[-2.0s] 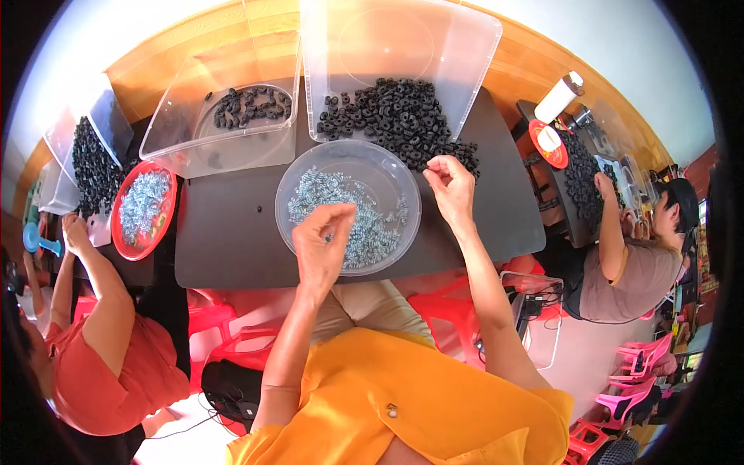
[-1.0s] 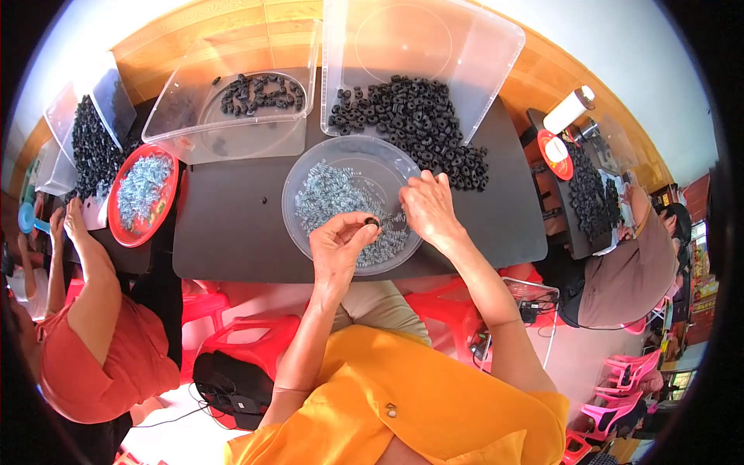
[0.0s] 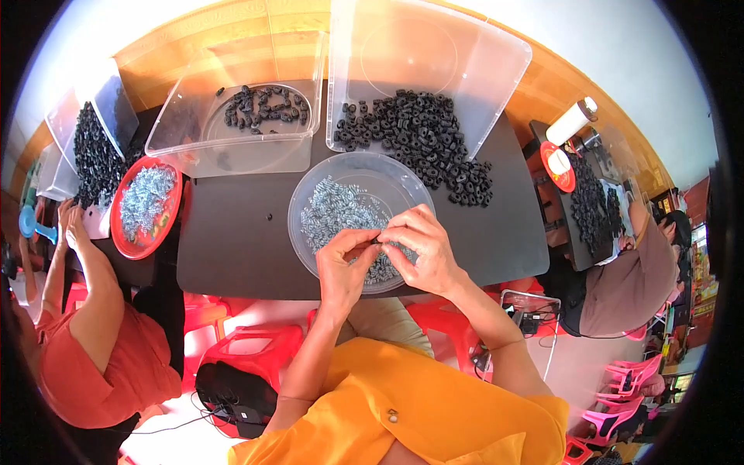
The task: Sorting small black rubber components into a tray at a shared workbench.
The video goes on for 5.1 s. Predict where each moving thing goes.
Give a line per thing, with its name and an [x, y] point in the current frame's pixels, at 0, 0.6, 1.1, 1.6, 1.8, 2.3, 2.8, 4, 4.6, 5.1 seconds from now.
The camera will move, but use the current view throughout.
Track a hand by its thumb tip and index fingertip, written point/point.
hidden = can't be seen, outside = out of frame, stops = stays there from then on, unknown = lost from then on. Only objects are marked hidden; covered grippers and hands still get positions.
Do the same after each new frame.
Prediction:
small black ring-shaped component: [375, 241] [361, 242] [356, 243] [379, 255] [380, 258] [379, 256] hidden [249, 70] hidden hidden
small black ring-shaped component: hidden hidden [363, 112] [389, 254] [387, 258] hidden hidden hidden hidden hidden
left hand: [377, 247]/[377, 232] [362, 252]/[361, 235] [360, 254]/[357, 237] [378, 265]/[379, 245] [379, 267]/[380, 248] [378, 263]/[379, 250] [376, 254]/[375, 245] [260, 90]/[255, 72] [364, 240]/[368, 230] [364, 248]/[367, 240]
right hand: [392, 240]/[390, 236] [363, 104]/[364, 102] [369, 116]/[371, 113] [399, 254]/[391, 246] [396, 255]/[390, 248] [390, 253]/[389, 251] [387, 264]/[372, 246] [421, 245]/[426, 232] [441, 185]/[441, 176] [458, 184]/[452, 177]

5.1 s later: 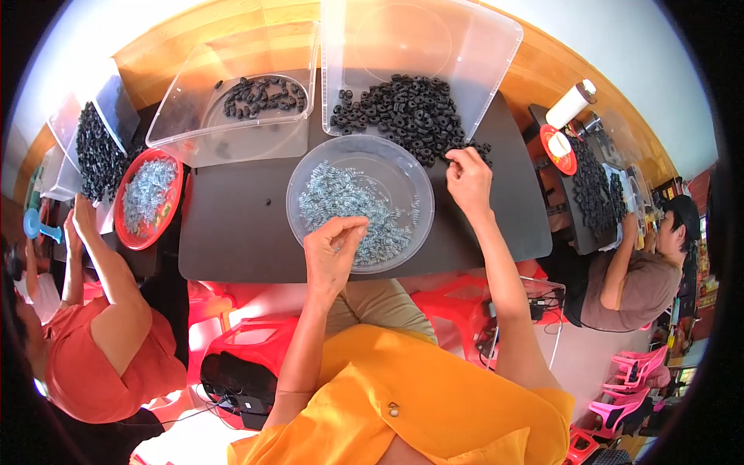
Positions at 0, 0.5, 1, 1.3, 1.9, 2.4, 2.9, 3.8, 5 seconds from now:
small black ring-shaped component: [448, 160] [385, 232] [368, 227] [370, 227] [366, 222] [371, 214] [370, 219] [350, 222] [371, 238]
left hand: [361, 230]/[364, 221] [380, 239]/[380, 222] [364, 231]/[363, 218] [365, 230]/[364, 218] [363, 224]/[365, 209] [372, 222]/[370, 200] [370, 229]/[366, 206] [351, 231]/[344, 214] [370, 247]/[367, 231]
right hand: [455, 165]/[450, 158] [399, 220]/[396, 215] [403, 211]/[404, 203] [400, 201]/[398, 194] [394, 199]/[391, 192] [391, 208]/[385, 200] [384, 217]/[385, 210] [401, 84]/[398, 80] [389, 234]/[381, 226]

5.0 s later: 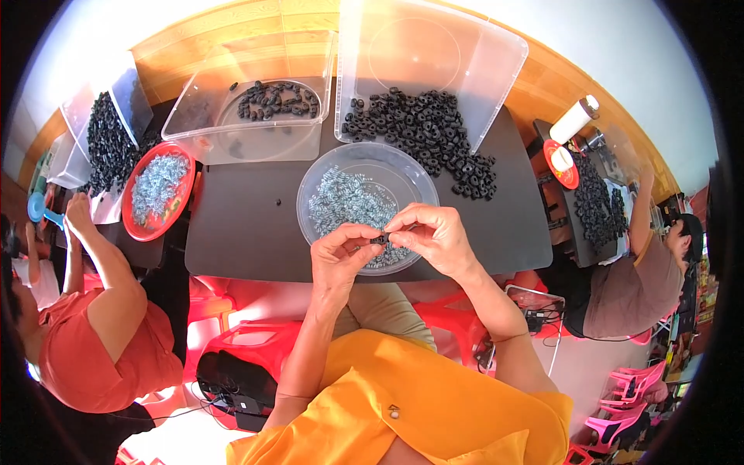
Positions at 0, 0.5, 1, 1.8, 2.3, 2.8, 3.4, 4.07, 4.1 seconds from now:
left hand: [377, 248]/[375, 232] [378, 245]/[376, 232] [376, 239]/[374, 228] [376, 232]/[375, 225] [382, 231]/[381, 219] [375, 224]/[384, 221] [327, 176]/[332, 168] [338, 203]/[334, 179] [342, 209]/[339, 187]
right hand: [396, 236]/[389, 227] [390, 235]/[391, 232] [388, 242]/[387, 229] [385, 239]/[383, 222] [388, 235]/[388, 213] [386, 232]/[383, 210] [403, 224]/[411, 198] [458, 163]/[458, 156] [457, 163]/[458, 157]

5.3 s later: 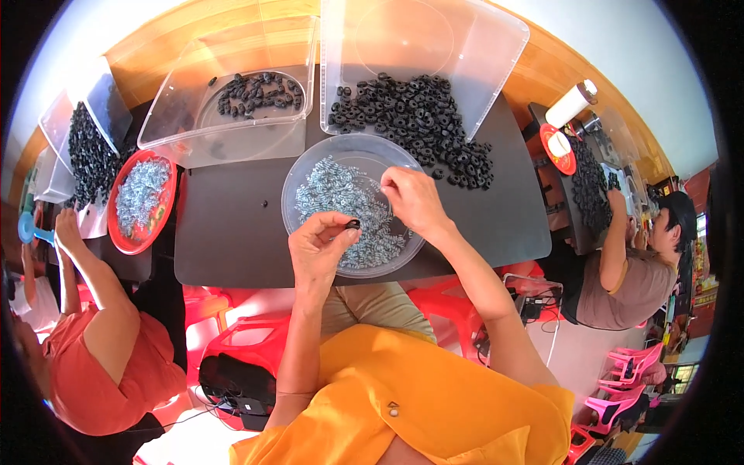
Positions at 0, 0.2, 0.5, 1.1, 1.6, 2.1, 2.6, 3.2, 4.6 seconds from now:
small black ring-shaped component: [352, 224] [357, 224] [365, 229] [361, 225] [360, 223] [360, 222] [367, 230] [367, 233] hidden
small black ring-shaped component: hidden hidden hidden hidden hidden [419, 117] [377, 228] [371, 233] hidden
left hand: [354, 233]/[350, 219] [358, 233]/[353, 219] [365, 238]/[362, 223] [360, 232]/[356, 219] [359, 230]/[356, 219] [360, 228]/[356, 216] [366, 238]/[361, 225] [366, 242]/[363, 229] [363, 225]/[359, 221]
right hand: [387, 189]/[390, 188] [379, 213]/[379, 207] [378, 227]/[380, 219] [425, 118]/[419, 114] [422, 106]/[418, 103] [426, 115]/[415, 111] [385, 229]/[374, 218] [381, 230]/[375, 227] [374, 234]/[365, 217]

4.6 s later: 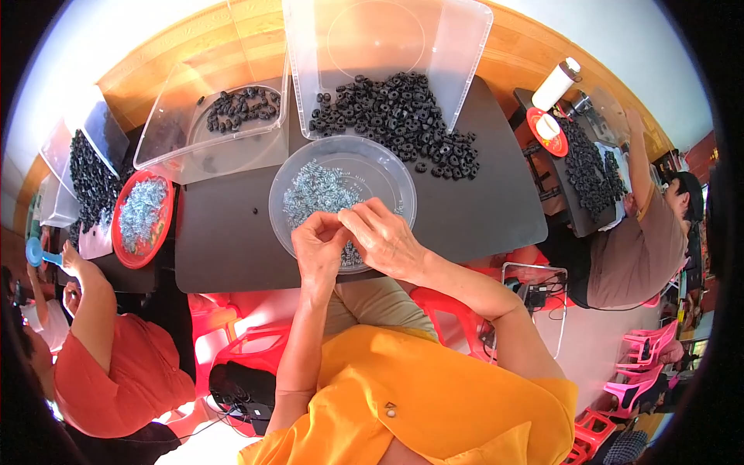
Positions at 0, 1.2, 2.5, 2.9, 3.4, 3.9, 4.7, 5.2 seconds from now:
small black ring-shaped component: hidden hidden [334, 219] [336, 225] [350, 233] [352, 233] [343, 230] [344, 231]
left hand: [348, 225]/[344, 221] [309, 184]/[305, 163] [335, 227]/[334, 213] [341, 234]/[339, 216] [351, 241]/[351, 223] [353, 239]/[350, 227] [343, 238]/[339, 226] [344, 239]/[339, 227]
right hand: [359, 232]/[347, 216] [447, 150]/[452, 143] [368, 179]/[371, 179] [365, 209]/[360, 205] [366, 227]/[364, 223] [363, 232]/[360, 224] [325, 109]/[336, 91] [404, 104]/[389, 92]

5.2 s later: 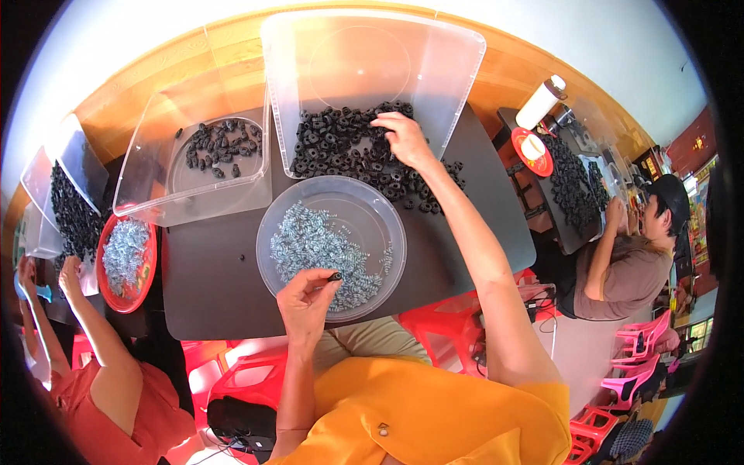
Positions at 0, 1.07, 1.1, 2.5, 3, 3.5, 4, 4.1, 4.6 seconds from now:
small black ring-shaped component: [335, 276] [331, 270] [330, 270] [351, 291] [348, 282] hidden hidden hidden hidden
left hand: [335, 283]/[330, 273] [329, 277]/[326, 265] [329, 277]/[326, 265] [349, 296]/[347, 287] [349, 285]/[346, 278] [345, 274]/[341, 274] [335, 269]/[333, 265] [331, 266]/[329, 263] [224, 146]/[208, 122]
right hand: [389, 134]/[374, 123] [358, 179]/[355, 178] [356, 197]/[352, 195] [361, 287]/[360, 284] [361, 280]/[359, 280] [358, 284]/[340, 266] [349, 285]/[329, 268] [340, 287]/[330, 261] [402, 175]/[405, 169]

